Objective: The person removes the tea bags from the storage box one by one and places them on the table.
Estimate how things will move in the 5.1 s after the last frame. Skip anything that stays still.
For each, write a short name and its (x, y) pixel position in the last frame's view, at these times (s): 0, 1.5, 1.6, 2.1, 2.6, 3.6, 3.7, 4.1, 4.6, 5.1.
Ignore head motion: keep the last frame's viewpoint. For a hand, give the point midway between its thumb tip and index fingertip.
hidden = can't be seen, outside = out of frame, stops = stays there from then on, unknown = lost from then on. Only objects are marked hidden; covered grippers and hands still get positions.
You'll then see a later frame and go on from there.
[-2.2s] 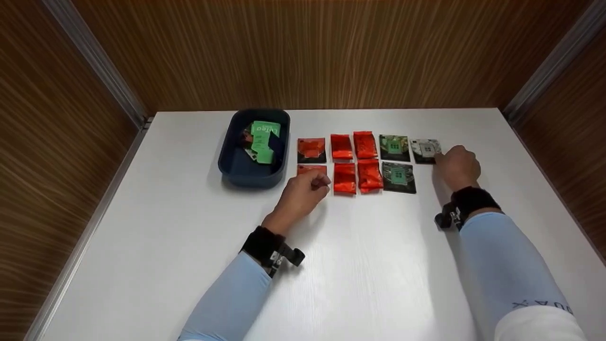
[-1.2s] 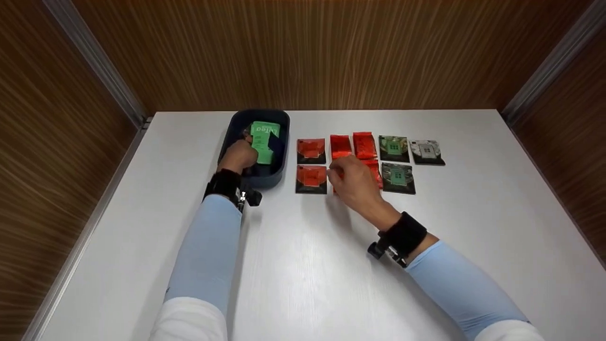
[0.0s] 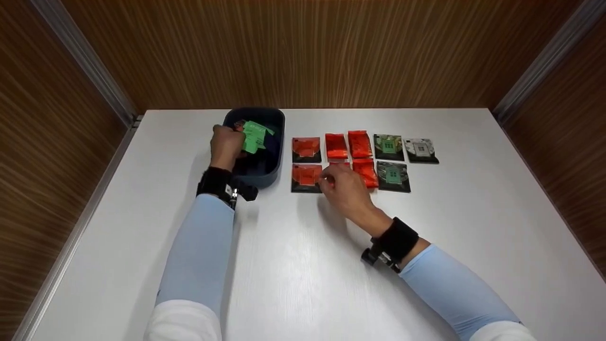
white and black tea bag: hidden (303, 155) (310, 160) (328, 166) (342, 179) (430, 176) (429, 178) (425, 178) (426, 179) (420, 179)
bright green tea pouch: (254, 136) (245, 166) stops
left hand: (240, 131) (291, 142) (299, 147) (326, 164) (332, 178) (326, 182) (327, 182) (327, 183) (326, 184) (320, 180)
right hand: (326, 178) (325, 156) (325, 161) (341, 171) (358, 176) (446, 172) (444, 173) (443, 174) (449, 175) (416, 165)

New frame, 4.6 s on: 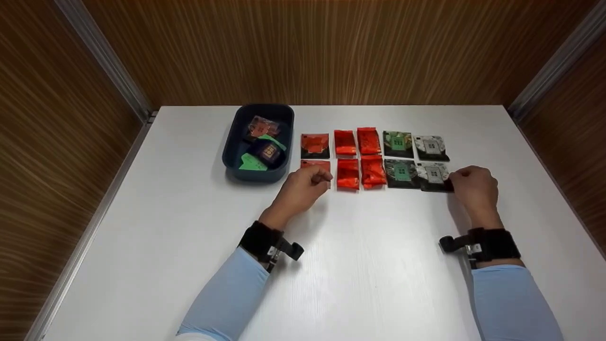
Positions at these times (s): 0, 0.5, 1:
left hand: (334, 180) (327, 176) (266, 135)
right hand: (459, 173) (426, 163) (364, 166)

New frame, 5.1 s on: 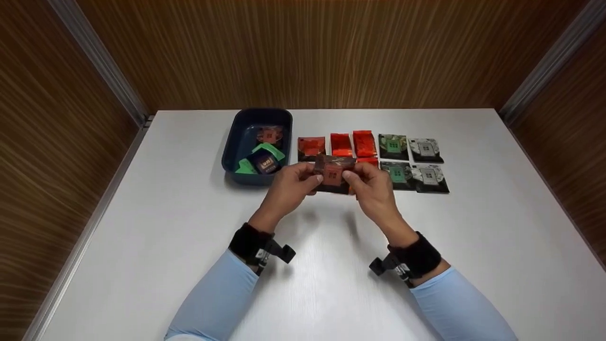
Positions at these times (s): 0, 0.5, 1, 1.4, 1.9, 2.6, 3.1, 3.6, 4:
reddish-brown tea bag: (332, 174) (327, 186) (315, 213) (312, 212) stops
left hand: (327, 173) (324, 181) (309, 206) (304, 209) (302, 207) (306, 203) (313, 204) (304, 182) (276, 132)
right hand: (350, 173) (345, 183) (344, 187) (345, 186) (345, 187) (345, 187) (344, 187) (338, 184) (325, 169)

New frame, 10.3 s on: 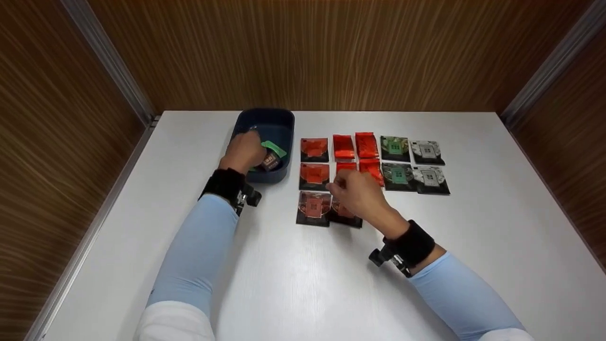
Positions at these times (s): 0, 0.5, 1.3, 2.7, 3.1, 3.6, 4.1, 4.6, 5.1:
dark purple tea packet: (269, 160) (271, 161) (270, 154) (355, 182) (388, 203) (382, 209) (380, 208) (380, 208) (377, 213)
left hand: (265, 146) (270, 153) (263, 136) (330, 173) (332, 194) (332, 222) (330, 222) (327, 205) (301, 162)
right hand: (337, 187) (340, 192) (340, 195) (366, 178) (400, 195) (396, 205) (394, 204) (392, 192) (345, 174)

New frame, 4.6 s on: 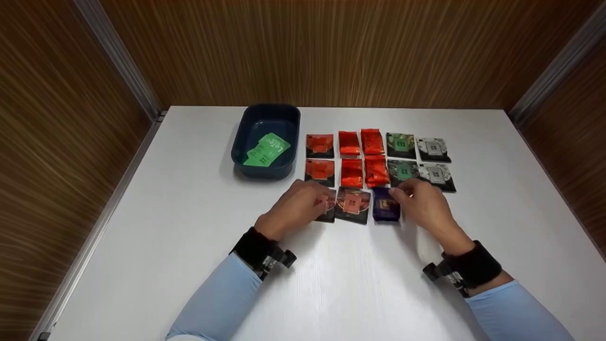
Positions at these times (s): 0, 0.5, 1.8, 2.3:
bright green tea pouch: (267, 151) (267, 151) (278, 132) (295, 107)
left hand: (332, 201) (307, 157) (272, 136) (289, 116)
right hand: (398, 189) (351, 170) (332, 167) (334, 161)

